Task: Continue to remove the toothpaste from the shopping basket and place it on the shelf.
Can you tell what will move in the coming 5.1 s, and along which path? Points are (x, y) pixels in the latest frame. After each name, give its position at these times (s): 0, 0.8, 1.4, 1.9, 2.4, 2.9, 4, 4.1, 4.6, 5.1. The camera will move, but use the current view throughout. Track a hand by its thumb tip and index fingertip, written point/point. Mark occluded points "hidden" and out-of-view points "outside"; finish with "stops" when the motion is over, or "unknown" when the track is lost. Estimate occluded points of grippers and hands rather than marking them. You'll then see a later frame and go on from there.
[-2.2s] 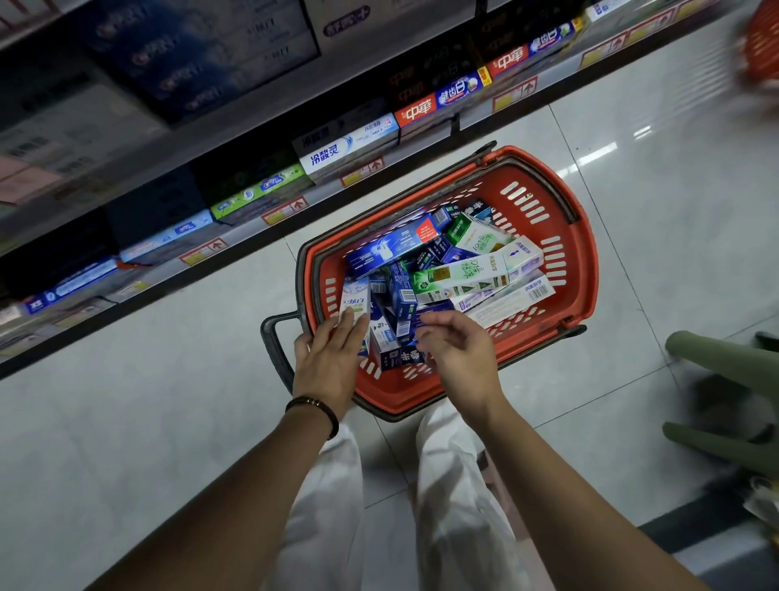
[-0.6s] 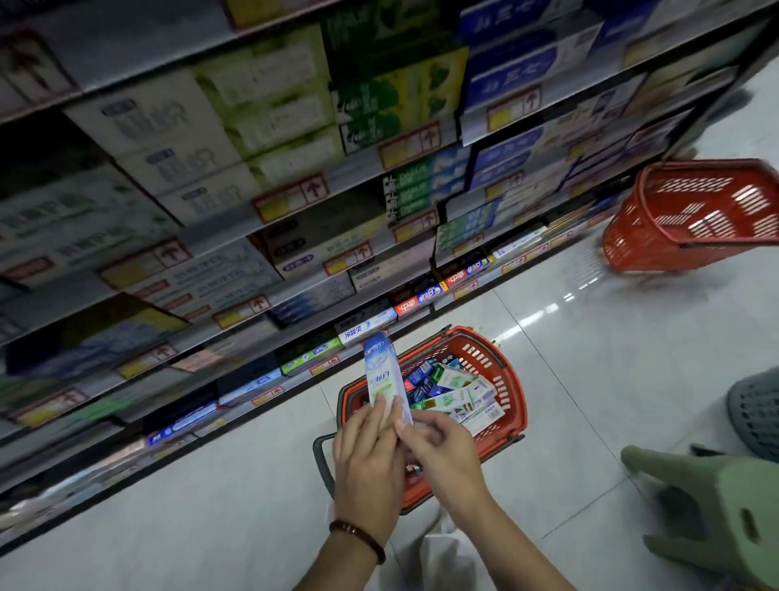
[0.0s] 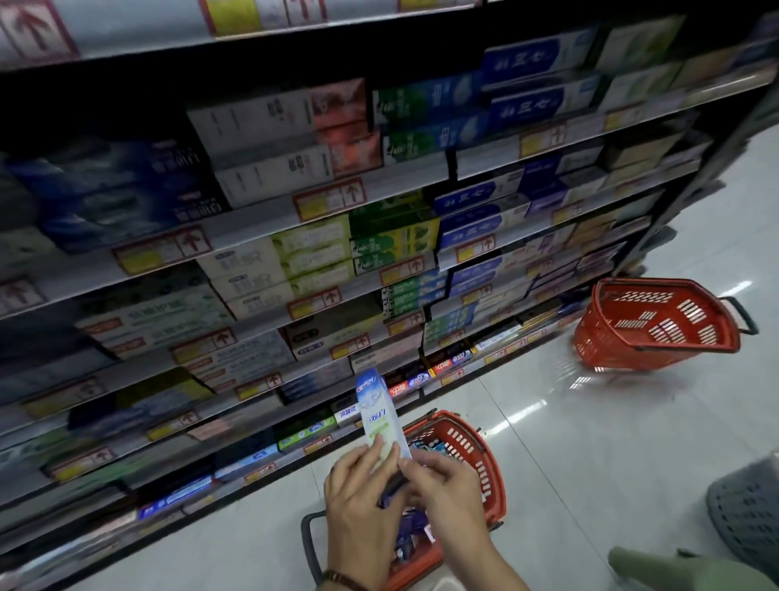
blue, white and light green Crest toothpaste box: (381, 418) (402, 340) (318, 361) (101, 424) outside outside outside outside outside outside
left hand: (416, 502)/(403, 452) (329, 353)/(322, 330) (214, 328)/(224, 319) outside outside outside outside outside outside outside
right hand: (401, 464)/(401, 460) (457, 359)/(446, 368) (413, 374)/(399, 385) (254, 398)/(228, 408) (28, 404)/(19, 416) outside outside outside outside outside

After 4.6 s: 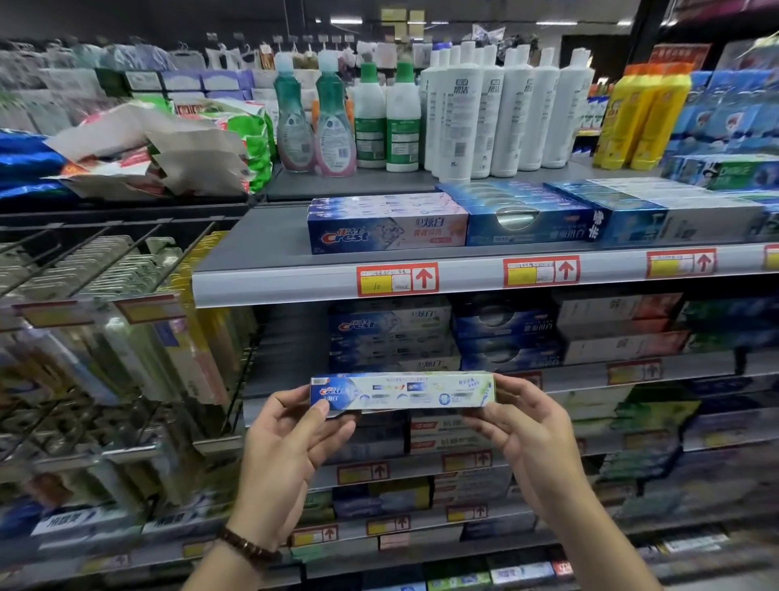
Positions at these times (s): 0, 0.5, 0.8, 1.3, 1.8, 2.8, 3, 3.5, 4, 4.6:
blue, white and light green Crest toothpaste box: (402, 391) (393, 372) (394, 371) (394, 355) (386, 340) (389, 337) (389, 337) (389, 338) (390, 338) (394, 328)
left hand: (321, 406)/(317, 392) (311, 396)/(308, 383) (311, 391)/(308, 384) (315, 367)/(317, 360) (320, 350)/(319, 354) (323, 358)/(327, 364) (327, 358)/(332, 363) (332, 355)/(338, 344) (336, 358)/(339, 357) (331, 357)/(315, 359)
right hand: (490, 411)/(488, 384) (486, 378)/(478, 373) (485, 372)/(474, 376) (475, 343)/(467, 350) (462, 328)/(464, 327) (457, 333)/(461, 331) (455, 333)/(461, 334) (454, 335)/(457, 337) (451, 337)/(449, 335) (468, 352)/(469, 337)

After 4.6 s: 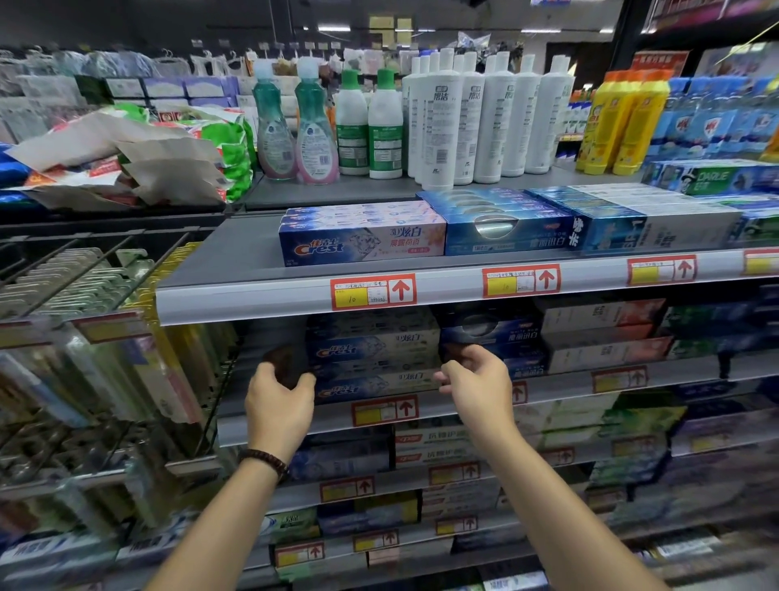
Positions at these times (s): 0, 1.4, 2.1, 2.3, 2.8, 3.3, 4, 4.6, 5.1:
left hand: (308, 372)/(291, 375) (502, 511)/(508, 515) outside outside outside outside outside outside outside
right hand: (450, 363)/(450, 348) (601, 585)/(596, 564) outside outside outside outside outside outside outside

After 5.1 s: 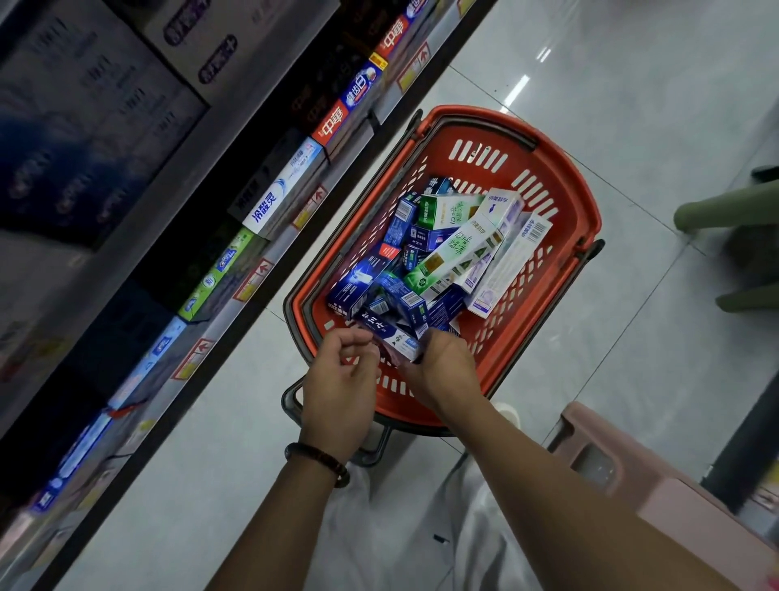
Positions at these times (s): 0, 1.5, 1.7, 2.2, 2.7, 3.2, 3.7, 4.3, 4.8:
left hand: (369, 344)/(368, 334) (346, 272)/(323, 217) (408, 214)/(355, 87) unknown

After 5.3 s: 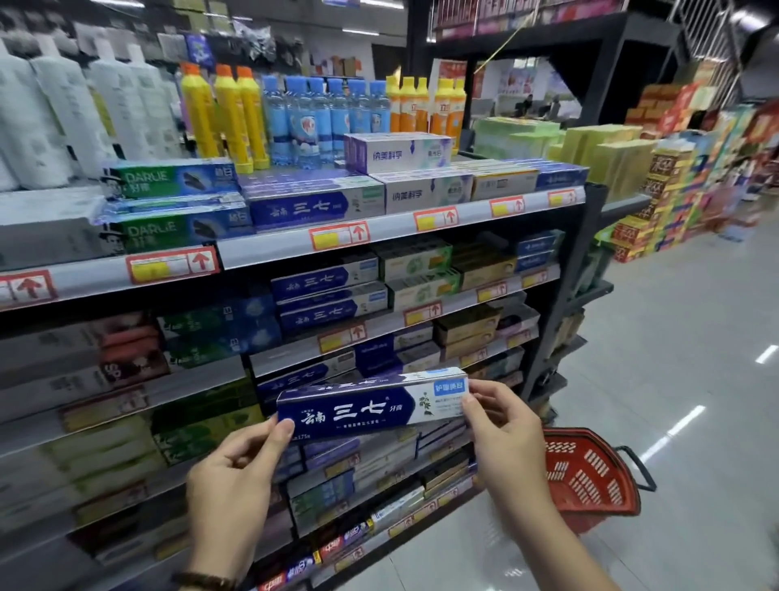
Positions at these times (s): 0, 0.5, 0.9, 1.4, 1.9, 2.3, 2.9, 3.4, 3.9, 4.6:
dark blue and white Yunnan Sanqi toothpaste box: (372, 406) (352, 355) (358, 320) (348, 296) (337, 297) (334, 292) stops
left hand: (288, 420)/(285, 424) (284, 368)/(277, 368) (305, 341)/(297, 341) (304, 321)/(290, 307) (297, 314)/(273, 303) (299, 310)/(267, 302) (304, 313)/(275, 302) (307, 309)/(280, 294) (309, 308)/(290, 295) (304, 317)/(269, 304)
right hand: (468, 393)/(462, 388) (430, 339)/(426, 331) (425, 304)/(424, 294) (408, 289)/(406, 271) (391, 285)/(398, 269) (388, 287)/(392, 277) (386, 286)/(401, 270) (385, 286)/(397, 270) (385, 288)/(393, 273) (396, 297)/(397, 280)

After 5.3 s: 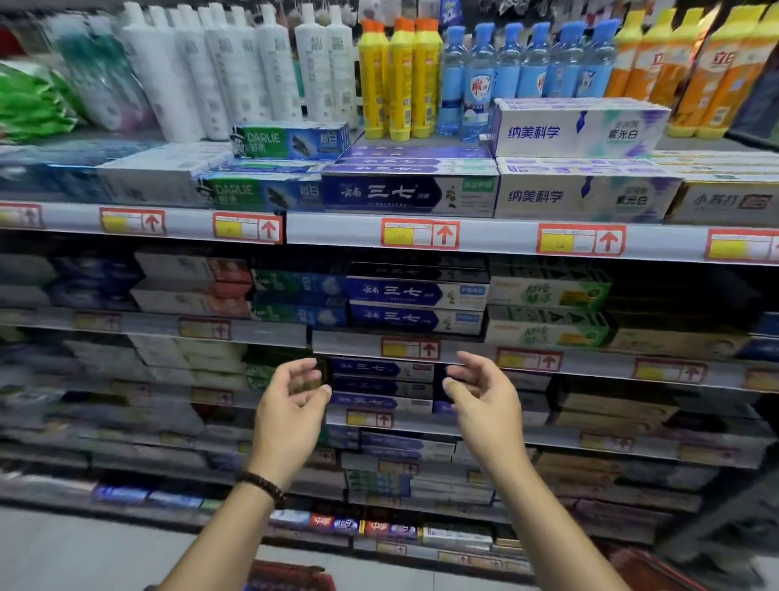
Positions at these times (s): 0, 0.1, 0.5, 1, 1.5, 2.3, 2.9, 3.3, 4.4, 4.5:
left hand: (324, 386)/(315, 365) (318, 389)/(310, 368) (262, 419)/(256, 398) (129, 486)/(123, 463) (58, 550)/(51, 525) outside outside outside outside outside
right hand: (450, 377)/(460, 353) (442, 384)/(449, 360) (378, 418)/(382, 397) (247, 473)/(250, 450) (179, 495)/(178, 480) (202, 579)/(202, 565) outside outside outside outside

